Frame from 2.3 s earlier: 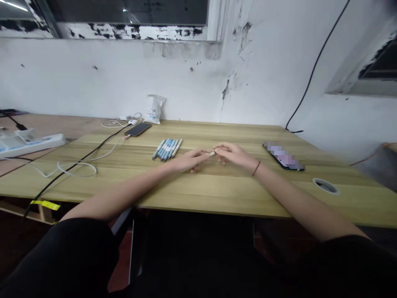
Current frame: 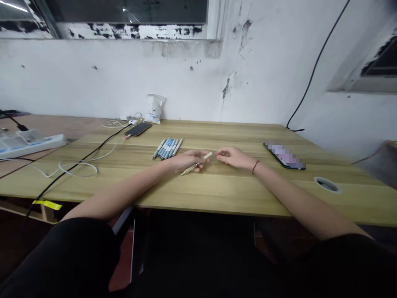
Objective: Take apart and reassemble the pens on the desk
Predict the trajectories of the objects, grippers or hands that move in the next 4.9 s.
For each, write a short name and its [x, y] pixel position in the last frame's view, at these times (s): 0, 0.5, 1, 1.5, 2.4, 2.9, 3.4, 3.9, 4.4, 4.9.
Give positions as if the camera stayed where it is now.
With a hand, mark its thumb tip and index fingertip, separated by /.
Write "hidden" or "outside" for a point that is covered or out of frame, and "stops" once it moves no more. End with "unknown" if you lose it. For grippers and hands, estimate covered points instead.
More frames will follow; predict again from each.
left hand: [208, 162]/[214, 156] [207, 157]/[210, 159] [210, 157]/[213, 159] [210, 160]/[210, 163] [208, 158]/[212, 162] [210, 159]/[211, 159] [210, 160]/[209, 164] stops

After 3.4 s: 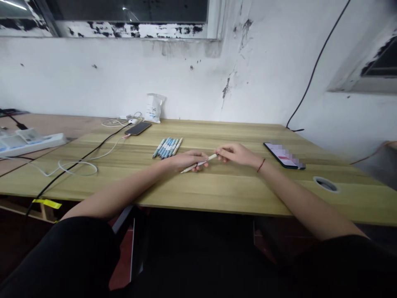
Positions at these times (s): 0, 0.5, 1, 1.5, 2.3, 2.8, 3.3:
right hand: [217, 152]/[216, 157] [216, 152]/[218, 161] [217, 160]/[215, 158] [217, 156]/[216, 157] [218, 152]/[219, 158] stops

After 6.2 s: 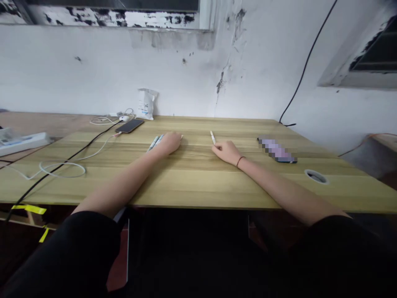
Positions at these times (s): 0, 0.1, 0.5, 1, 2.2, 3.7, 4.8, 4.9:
cream pen: [181, 137] [184, 136] [200, 131] [202, 137] [202, 151] [193, 156] stops
right hand: [212, 146]/[218, 155] [210, 147]/[217, 156] [205, 145]/[205, 151] [214, 148]/[212, 151] stops

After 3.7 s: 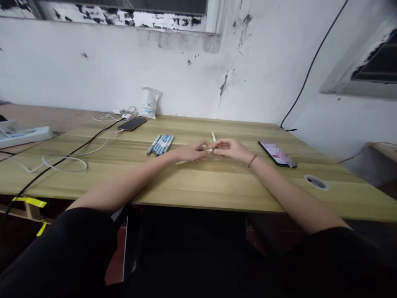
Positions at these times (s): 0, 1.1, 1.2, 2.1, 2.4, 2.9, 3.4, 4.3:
right hand: [214, 152]/[213, 149] [213, 152]/[212, 152] [213, 149]/[214, 150] [217, 156]/[217, 157] [217, 156]/[216, 155] [216, 153]/[214, 154] [216, 151]/[214, 150] [215, 149]/[215, 146]

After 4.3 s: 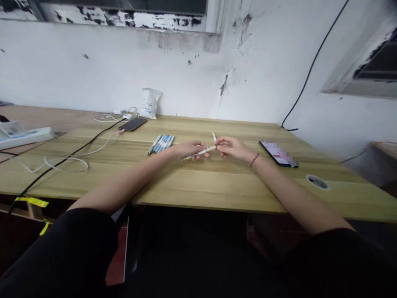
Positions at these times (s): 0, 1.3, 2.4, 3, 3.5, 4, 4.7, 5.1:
cream pen: [201, 152] [206, 147] [200, 134] [195, 136] [229, 117] [225, 138] [222, 137] [221, 134]
teal and white pen: [170, 142] [170, 142] [170, 142] [170, 142] hidden hidden [179, 134] [193, 129]
left hand: [209, 150]/[208, 152] [209, 152]/[208, 153] [202, 152]/[200, 157] [201, 151]/[198, 159] [181, 130]/[183, 126] [174, 135]/[172, 137] [181, 137]/[176, 139] [194, 125]/[190, 117]
right hand: [216, 149]/[216, 146] [216, 146]/[217, 150] [211, 155]/[209, 153] [210, 153]/[209, 158] [245, 129]/[242, 136] [229, 147]/[231, 153] [224, 149]/[224, 152] [222, 148]/[222, 150]

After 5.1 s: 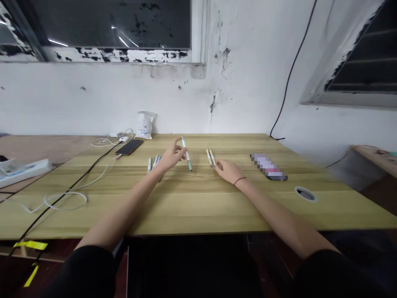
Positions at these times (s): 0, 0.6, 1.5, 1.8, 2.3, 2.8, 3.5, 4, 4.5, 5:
teal and white pen: [187, 154] [197, 162] [203, 161] [202, 163] [201, 164] [201, 169] [200, 174] [200, 176] [194, 180] [193, 180]
left hand: [188, 148]/[183, 140] [195, 163]/[193, 158] [192, 163]/[195, 158] [191, 163]/[198, 160] [196, 168]/[196, 163] [199, 170]/[202, 167] [203, 171]/[204, 172] stops
right hand: [216, 165]/[217, 166] [210, 166]/[211, 173] [217, 163]/[213, 166] [214, 167]/[211, 171] [214, 165]/[210, 165] [210, 165]/[210, 172] [208, 169]/[209, 173] [207, 169]/[207, 172] stops

